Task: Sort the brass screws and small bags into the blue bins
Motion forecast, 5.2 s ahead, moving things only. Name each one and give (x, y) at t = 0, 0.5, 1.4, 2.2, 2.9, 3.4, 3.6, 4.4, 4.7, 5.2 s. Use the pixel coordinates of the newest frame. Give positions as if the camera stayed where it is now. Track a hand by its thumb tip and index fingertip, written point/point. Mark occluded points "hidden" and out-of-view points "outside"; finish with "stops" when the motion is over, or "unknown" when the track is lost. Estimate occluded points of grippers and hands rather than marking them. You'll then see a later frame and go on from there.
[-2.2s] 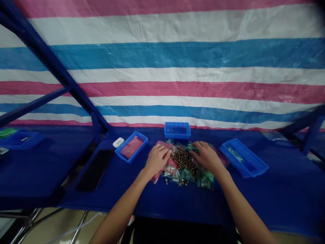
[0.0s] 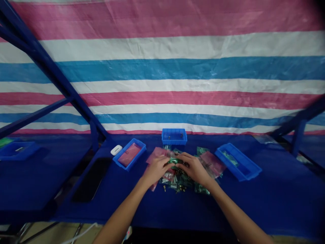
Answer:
small green plastic bag: (174, 161) (243, 164) (236, 166) (236, 166) (236, 166) (236, 166) (236, 166) hidden hidden hidden
small green plastic bag: (201, 188) (201, 188) (208, 192) (173, 160) (174, 168) (174, 165) (191, 155) (225, 163) (239, 166) (239, 166)
small pink plastic bag: (161, 152) (161, 152) (161, 152) (161, 152) (161, 152) (161, 152) (161, 152) (161, 152) (161, 152) (170, 156)
left hand: (174, 164)/(170, 168) (163, 155)/(166, 156) (167, 159)/(166, 157) (173, 162)/(172, 161) (169, 163)/(174, 163) (177, 167)/(173, 171) (172, 164)/(173, 161) (166, 157)/(166, 155) (168, 161)/(166, 155) (165, 157)/(165, 158)
right hand: (177, 165)/(174, 162) (252, 163)/(249, 158) (207, 181)/(210, 184) (175, 165)/(177, 167) (181, 166)/(177, 168) (176, 166)/(175, 166) (196, 156)/(196, 150) (223, 151)/(223, 147) (179, 169)/(175, 160) (177, 168)/(176, 162)

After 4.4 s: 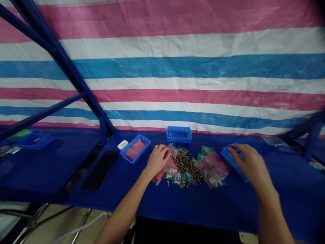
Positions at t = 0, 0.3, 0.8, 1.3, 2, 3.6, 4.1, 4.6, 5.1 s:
small green plastic bag: (231, 162) (245, 165) stops
small pink plastic bag: (171, 152) (171, 152) (175, 150) (173, 156) (173, 154) (175, 153) (180, 155) (179, 151) (175, 154)
left hand: (170, 153)/(170, 151) (172, 157)/(171, 151) (169, 153)/(169, 154) (167, 147)/(165, 152) (165, 144)/(164, 146) (179, 159)/(180, 159) (183, 165)/(183, 163) (174, 151)/(175, 159) (174, 154)/(172, 154)
right hand: (229, 149)/(228, 146) (182, 165)/(179, 156) (181, 164)/(180, 159) (182, 163)/(181, 157) (186, 158)/(182, 154) (183, 162)/(183, 165) (186, 159)/(186, 166) (188, 159)/(188, 158) (184, 164)/(181, 160)

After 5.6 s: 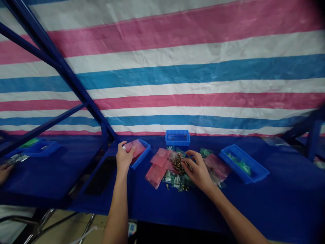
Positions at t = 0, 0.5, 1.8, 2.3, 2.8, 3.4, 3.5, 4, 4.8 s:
small pink plastic bag: (133, 148) (131, 154) (140, 148) (138, 154) stops
left hand: (133, 147)/(125, 143) (121, 154)/(122, 152) (144, 153)/(142, 153) (163, 151)/(162, 150) (164, 158)/(169, 152) (165, 155)/(168, 151) (166, 155)/(169, 150) (178, 173)/(181, 166) (181, 177)/(184, 173)
right hand: (184, 163)/(182, 161) (184, 164)/(183, 162) (183, 165)/(181, 166) (180, 166)/(178, 166) (180, 166)/(177, 164) (180, 166)/(179, 167) (181, 165)/(180, 166) (185, 168)/(185, 168) (180, 177)/(183, 175)

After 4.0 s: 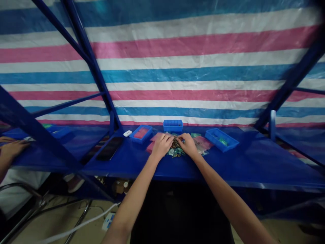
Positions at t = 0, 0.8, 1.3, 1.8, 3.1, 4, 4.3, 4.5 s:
left hand: (172, 141)/(174, 137) (174, 145)/(176, 143) (172, 144)/(174, 144) (164, 142)/(164, 140) (163, 146)/(161, 139) (168, 149)/(170, 148) (172, 152)/(174, 149) (174, 153)/(174, 152)
right hand: (177, 139)/(177, 140) (173, 144)/(175, 144) (174, 145)/(175, 147) (180, 127)/(182, 123) (190, 153)/(187, 152) (176, 151)/(174, 149) (174, 153)/(172, 150) (175, 153)/(172, 147)

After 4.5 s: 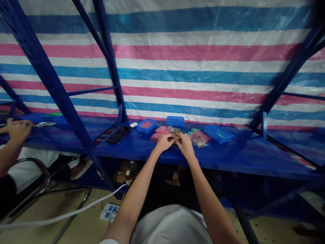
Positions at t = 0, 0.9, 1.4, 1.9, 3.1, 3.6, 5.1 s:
left hand: (177, 139)/(177, 139) (173, 136)/(174, 130) (169, 135)/(171, 135) (171, 138)/(172, 139) (174, 136)/(174, 140) (174, 137)/(174, 141) (178, 147)/(176, 143)
right hand: (177, 140)/(175, 135) (181, 131)/(179, 128) (183, 131)/(183, 132) (182, 136)/(181, 136) (176, 138)/(174, 138) (175, 140)/(174, 140) (179, 143)/(179, 142)

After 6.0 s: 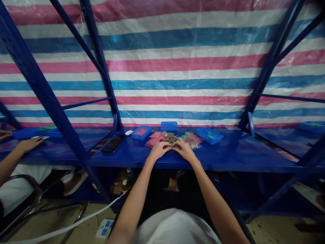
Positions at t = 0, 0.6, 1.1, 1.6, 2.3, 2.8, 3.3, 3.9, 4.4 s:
left hand: (172, 148)/(172, 147) (171, 145)/(171, 146) (165, 139)/(168, 145) (171, 148)/(169, 147) stops
right hand: (174, 148)/(172, 147) (173, 148)/(172, 148) (173, 126)/(177, 121) (173, 146)/(172, 146) (172, 149)/(170, 149) (173, 144)/(172, 144) (174, 121)/(176, 113) (179, 143)/(179, 144) (174, 148)/(175, 149)

